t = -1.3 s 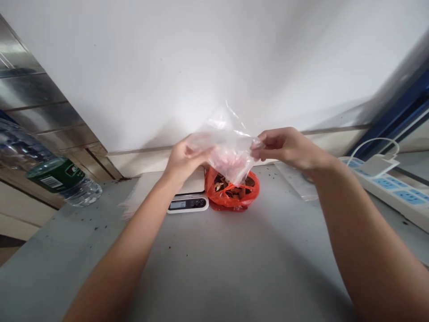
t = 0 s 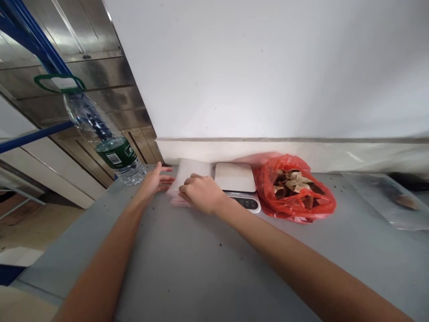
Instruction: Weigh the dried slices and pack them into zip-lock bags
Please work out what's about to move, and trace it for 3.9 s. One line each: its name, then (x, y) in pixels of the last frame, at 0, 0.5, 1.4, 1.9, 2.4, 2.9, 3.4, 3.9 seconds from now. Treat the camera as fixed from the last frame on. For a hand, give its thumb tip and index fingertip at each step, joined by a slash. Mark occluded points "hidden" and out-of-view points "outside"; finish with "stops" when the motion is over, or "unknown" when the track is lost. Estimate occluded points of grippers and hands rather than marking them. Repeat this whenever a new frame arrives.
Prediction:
empty clear zip-lock bag: (189, 175) (198, 179) (215, 181) stops
clear zip-lock bag with dried slices: (391, 199) (391, 199) (391, 199) (391, 199) (391, 199) (389, 184) (417, 179) (350, 164)
left hand: (171, 159)/(173, 173) (191, 176)/(193, 172) (314, 184)/(315, 188) (316, 186)/(295, 194) (309, 206)/(308, 214) (333, 185)/(312, 198) (334, 161)/(312, 155) (280, 138)/(268, 148)
right hand: (181, 192)/(185, 196) (196, 204)/(190, 203) (358, 170)/(346, 163) (334, 196)/(320, 172) (336, 188)/(336, 170) (364, 178)/(357, 168) (356, 179)/(347, 153) (336, 175)/(326, 182)

